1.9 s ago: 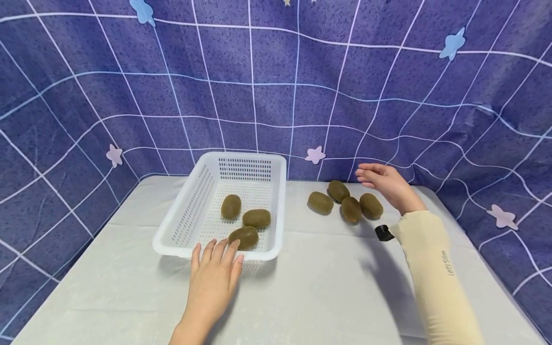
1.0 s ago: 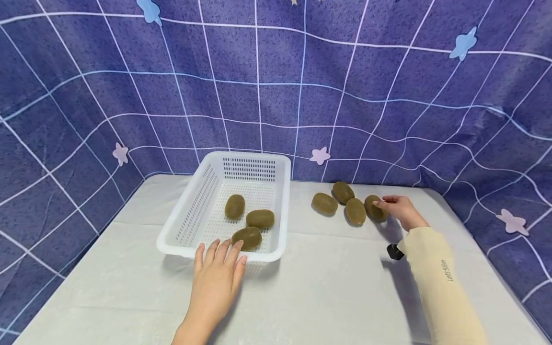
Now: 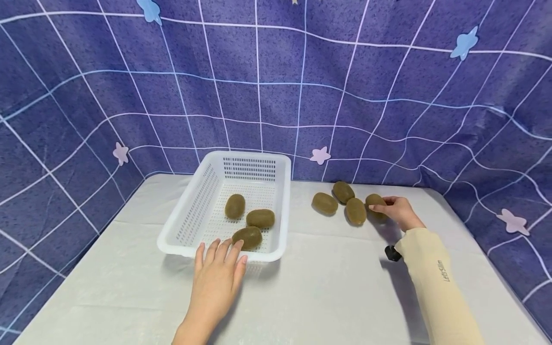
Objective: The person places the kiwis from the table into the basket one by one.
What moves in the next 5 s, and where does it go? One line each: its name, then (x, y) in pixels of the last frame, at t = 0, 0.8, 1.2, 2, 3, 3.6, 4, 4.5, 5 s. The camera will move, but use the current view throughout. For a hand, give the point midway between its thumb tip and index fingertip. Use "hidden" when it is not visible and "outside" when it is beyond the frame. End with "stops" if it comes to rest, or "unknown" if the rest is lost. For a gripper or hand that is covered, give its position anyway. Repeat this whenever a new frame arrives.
brown kiwi: (377, 208) (368, 194) (359, 188) (339, 172) (294, 154) (262, 157) (240, 169) (224, 188) (222, 207)
right hand: (370, 203) (361, 191) (353, 185) (333, 170) (288, 151) (255, 154) (231, 169) (218, 186) (213, 205)

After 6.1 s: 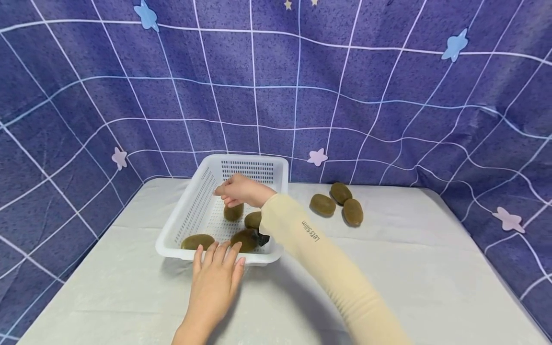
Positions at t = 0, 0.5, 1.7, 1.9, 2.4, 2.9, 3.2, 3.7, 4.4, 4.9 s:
right hand: (211, 194) (223, 178) (301, 164) (315, 166) (339, 180) (348, 196) (347, 203) stops

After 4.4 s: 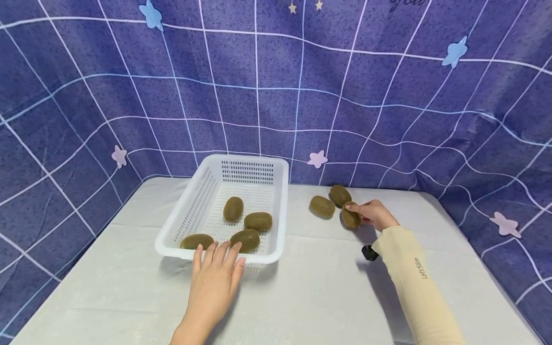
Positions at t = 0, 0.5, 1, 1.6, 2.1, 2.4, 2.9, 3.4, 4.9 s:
brown kiwi: (350, 216) (351, 213) (346, 208) (332, 193) (317, 177) (305, 171) (283, 165) (270, 166) (256, 201)
right hand: (345, 211) (346, 209) (341, 204) (326, 190) (311, 173) (299, 165) (279, 160) (265, 160) (254, 186)

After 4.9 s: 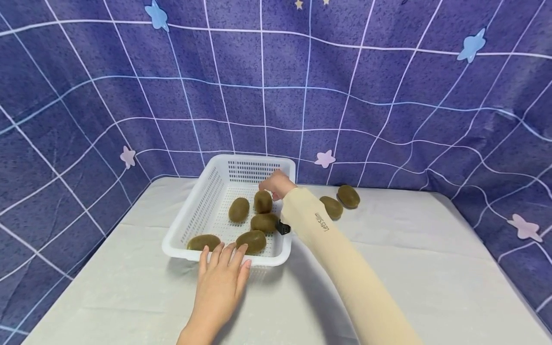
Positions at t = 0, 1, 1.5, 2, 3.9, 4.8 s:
right hand: (260, 187) (266, 169) (300, 166) (323, 180) (326, 199) (328, 195)

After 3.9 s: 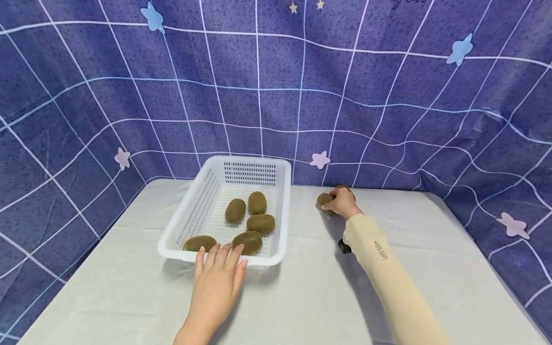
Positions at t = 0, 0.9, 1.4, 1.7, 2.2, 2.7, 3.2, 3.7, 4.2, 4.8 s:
brown kiwi: (326, 203) (327, 198) (326, 193) (323, 188) (318, 177) (307, 166) (290, 160) (265, 161) (239, 171) (227, 190)
right hand: (321, 199) (323, 195) (321, 190) (318, 186) (313, 173) (303, 162) (285, 156) (263, 156) (235, 167) (223, 186)

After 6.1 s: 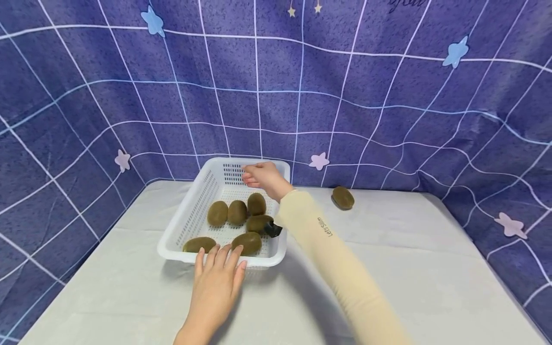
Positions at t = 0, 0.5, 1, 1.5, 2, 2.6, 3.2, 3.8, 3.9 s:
right hand: (239, 170) (278, 163) (306, 168) (336, 175) (346, 185) (339, 193) stops

